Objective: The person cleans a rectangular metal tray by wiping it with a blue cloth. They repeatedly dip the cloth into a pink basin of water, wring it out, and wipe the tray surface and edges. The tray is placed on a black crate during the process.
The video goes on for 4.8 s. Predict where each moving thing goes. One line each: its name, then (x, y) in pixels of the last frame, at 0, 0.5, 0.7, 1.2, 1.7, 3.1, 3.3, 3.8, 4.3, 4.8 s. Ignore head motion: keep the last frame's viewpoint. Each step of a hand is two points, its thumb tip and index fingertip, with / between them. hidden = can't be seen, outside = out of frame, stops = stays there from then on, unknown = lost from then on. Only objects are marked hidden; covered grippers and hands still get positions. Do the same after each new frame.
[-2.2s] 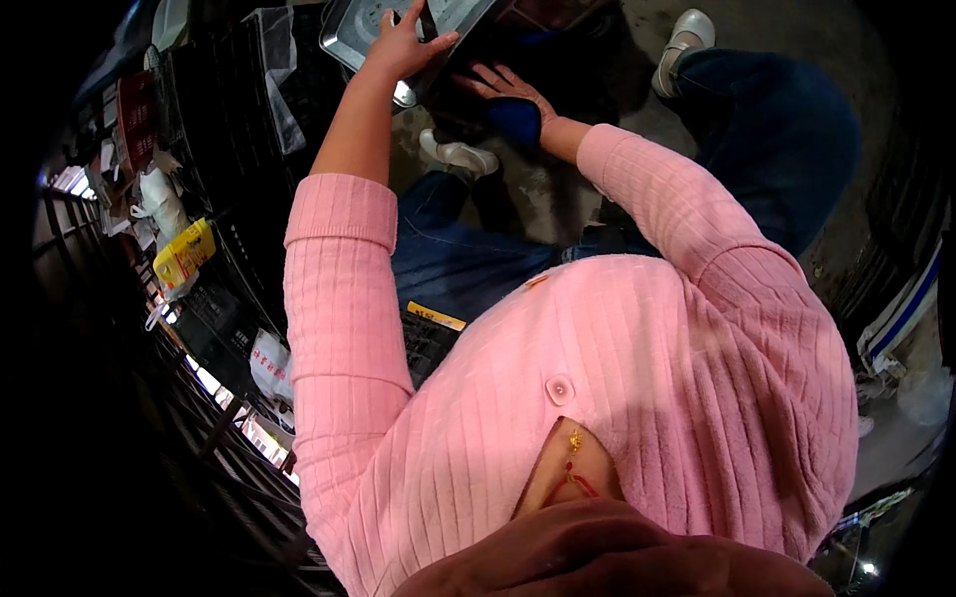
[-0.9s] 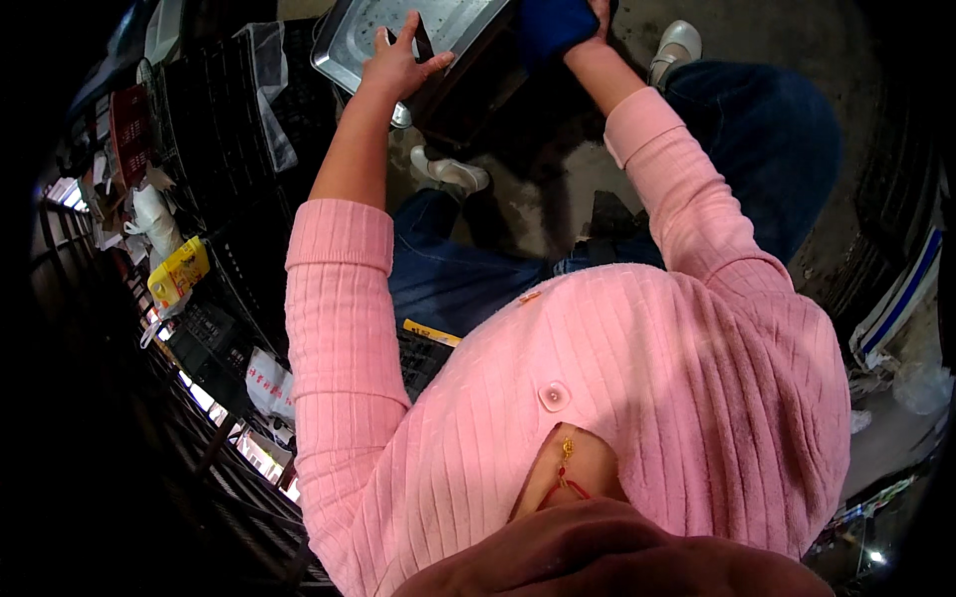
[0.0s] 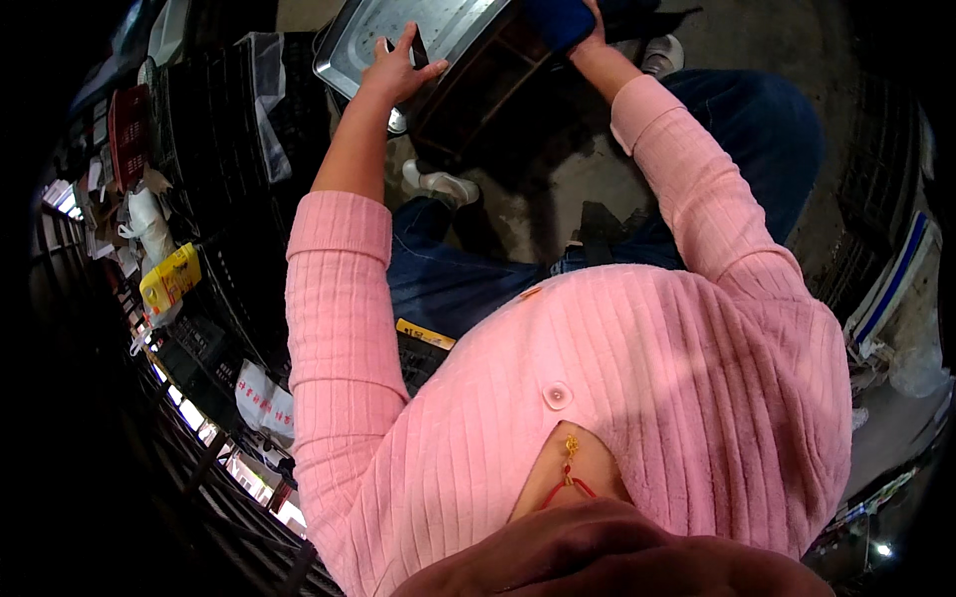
blue and dark gray cloth: (559, 21) (453, 149) (448, 158) (515, 86) (470, 144) (554, 116) (558, 126) (502, 158) (463, 197) (477, 193)
left hand: (442, 70)/(411, 25) (440, 70)/(405, 29) (434, 73)/(399, 30) (441, 70)/(404, 30) (445, 67)/(406, 25) (434, 108)/(449, 92) (475, 142)/(502, 141) (398, 189)/(411, 190) (373, 223)/(396, 185) (410, 236)/(444, 204)
right hand: (541, 0)/outside (443, 139)/(430, 115) (440, 151)/(420, 129) (493, 69)/(492, 57) (452, 137)/(430, 115) (561, 84)/(512, 78) (567, 98)/(518, 81) (539, 95)/(534, 111) (544, 92)/(520, 121) (537, 58)/(491, 94)

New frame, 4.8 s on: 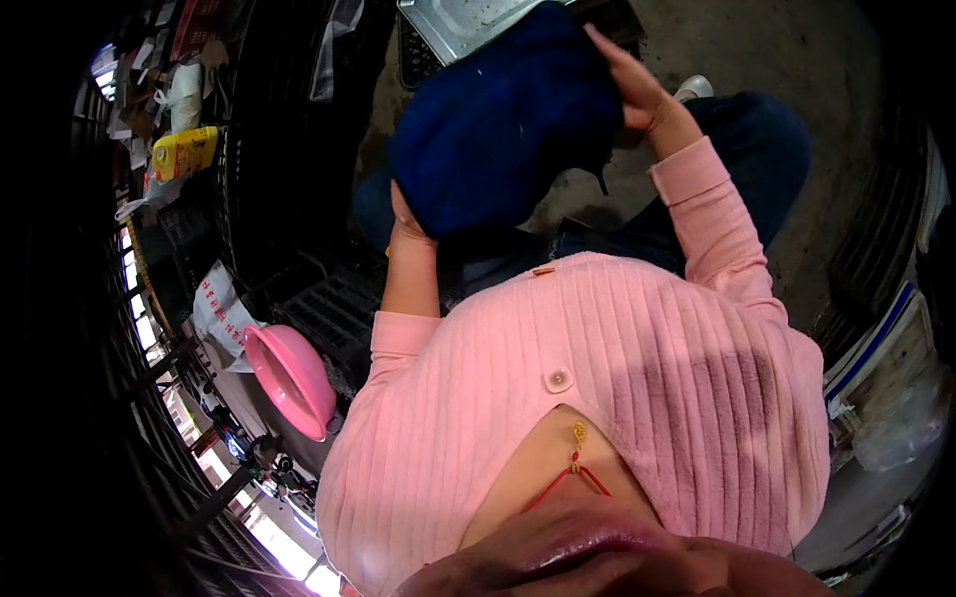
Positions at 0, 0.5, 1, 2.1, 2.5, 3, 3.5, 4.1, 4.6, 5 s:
blue and dark gray cloth: (505, 127) (514, 129) (523, 104) (533, 114) (618, 74) (637, 73) (632, 78) (640, 32) (621, 71) (588, 96)
rectangular metal tray: (471, 15) (471, 15) (471, 15) (471, 15) (471, 15) outside outside outside outside (479, 9)
dark brown box with compartments: (569, 20) (569, 20) (569, 20) (569, 20) (569, 20) (570, 29) (553, 45) (548, 46) (531, 56) (508, 80)
left hand: (430, 147)/(471, 133) (438, 137)/(474, 122) (449, 141)/(467, 119) (508, 77)/(517, 62) (529, 61)/(549, 63) (508, 10)/(534, 38) (514, 28)/(531, 41) (479, 53)/(490, 76) (444, 51)/(446, 72) (439, 60)/(440, 77)
right hand: (594, 33)/(546, 52) (602, 37)/(558, 63) (597, 71)/(574, 26) (585, 58)/(547, 66) (614, 41)/(578, 27) (603, 72)/(605, 47) (602, 83)/(603, 60) (616, 30)/(629, 27) (599, 54)/(595, 49) (601, 62)/(585, 65)

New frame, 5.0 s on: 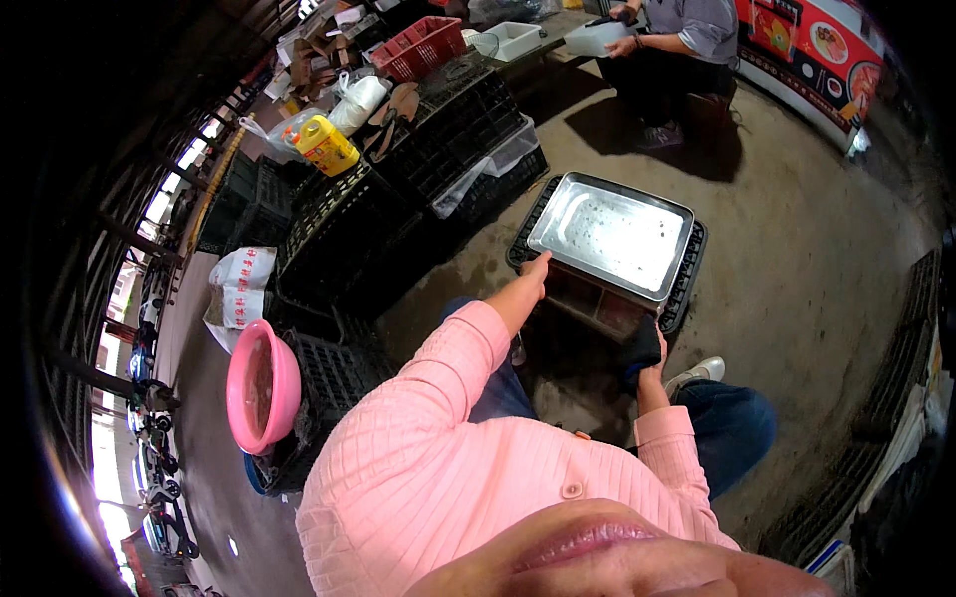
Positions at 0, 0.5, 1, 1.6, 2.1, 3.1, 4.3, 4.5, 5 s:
blue and dark gray cloth: (639, 346) (652, 355) (683, 315) (686, 291) (688, 271) hidden (693, 267) (700, 248) (686, 270)
rectangular metal tray: (611, 236) (623, 237) (636, 243) stops
dark brown box with compartments: (595, 303) (605, 304) (622, 309) (631, 315) stops
left hand: (559, 252)/(549, 263) (592, 245)/(578, 224) (630, 290)/(630, 237) (623, 294)/(627, 240) unknown
right hand: (664, 326)/(652, 322) (670, 334)/(662, 327) (703, 307)/(698, 300) (706, 232)/(715, 237) (673, 276)/(695, 276) (694, 241)/(710, 248) (687, 277)/(697, 277) (707, 248)/(720, 247) (690, 277)/(692, 270)

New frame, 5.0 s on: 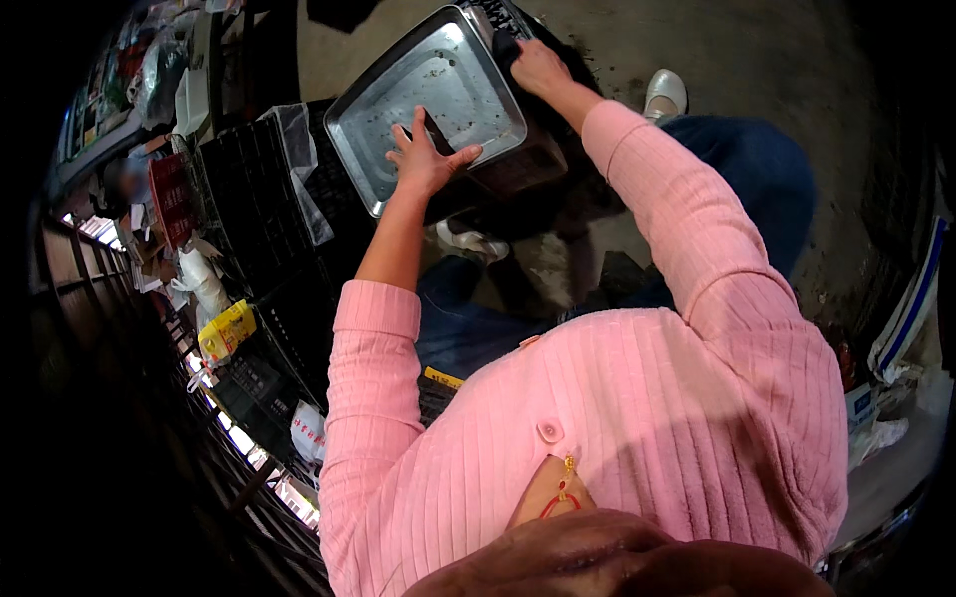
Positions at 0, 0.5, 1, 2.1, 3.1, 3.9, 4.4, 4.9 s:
blue and dark gray cloth: (505, 52) (543, 135) (538, 96) (544, 112) (553, 180) (570, 127) (536, 121) (555, 184)
rectangular metal tray: (424, 104) (424, 104) (424, 104) (424, 104) (424, 104) (414, 114) (418, 126) (414, 128)
right hand: (515, 54)/(510, 43) (566, 149)/(556, 128) (533, 90)/(517, 76) (538, 105)/(527, 85) (559, 163)/(550, 141) (580, 139)/(576, 115) (544, 116)/(535, 102) (567, 175)/(561, 156)

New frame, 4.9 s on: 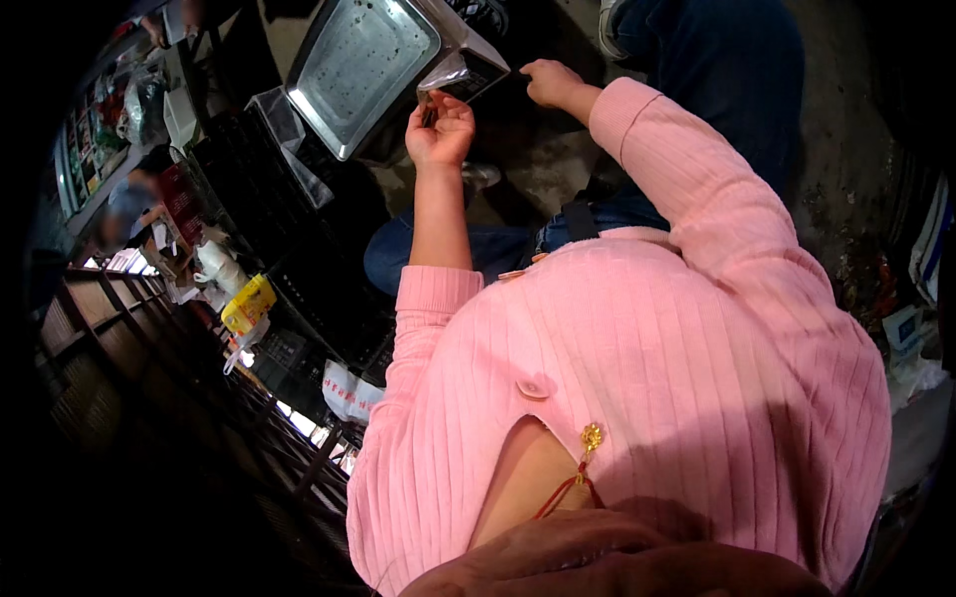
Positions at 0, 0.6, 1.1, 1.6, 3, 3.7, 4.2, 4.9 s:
blue and dark gray cloth: (520, 93) (527, 67) (541, 53) (543, 59) (542, 22) (540, 15) (550, 30) (538, 23)
dark brown box with compartments: (451, 78) (438, 104) (409, 97) (474, 78) (437, 104) stops
left hand: (419, 104)/(423, 95) (456, 114)/(467, 120) (494, 19)/(490, 8) (490, 29)/(487, 21) (480, 22)/(473, 15) stops
right hand: (528, 80)/(520, 65) (501, 41)/(494, 31) (515, 36)/(506, 27) (520, 27)/(508, 18) outside outside (518, 9)/(511, 5) outside

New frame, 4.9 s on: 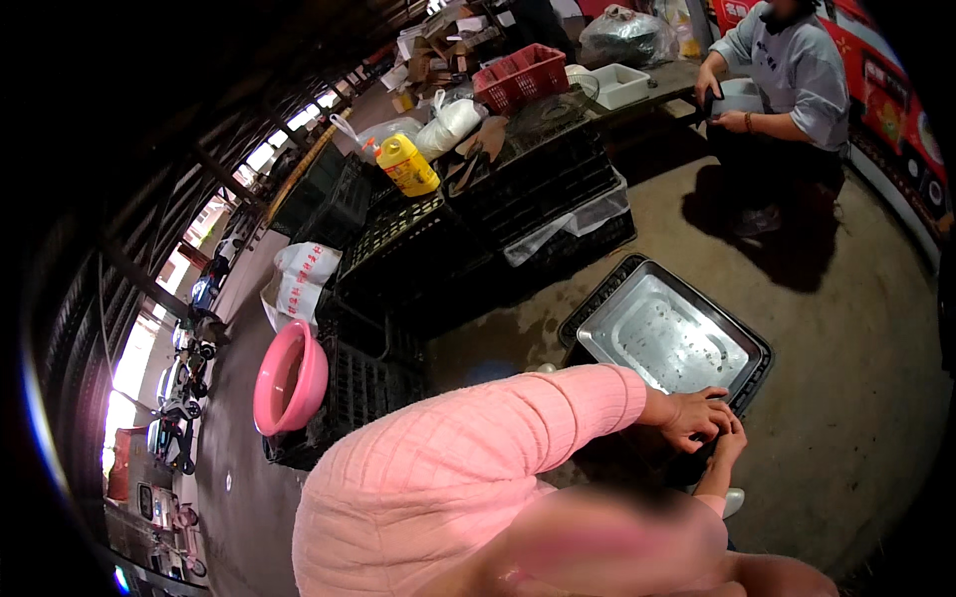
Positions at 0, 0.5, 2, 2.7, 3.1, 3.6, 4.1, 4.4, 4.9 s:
blue and dark gray cloth: (690, 464) (688, 463) (697, 446) stops

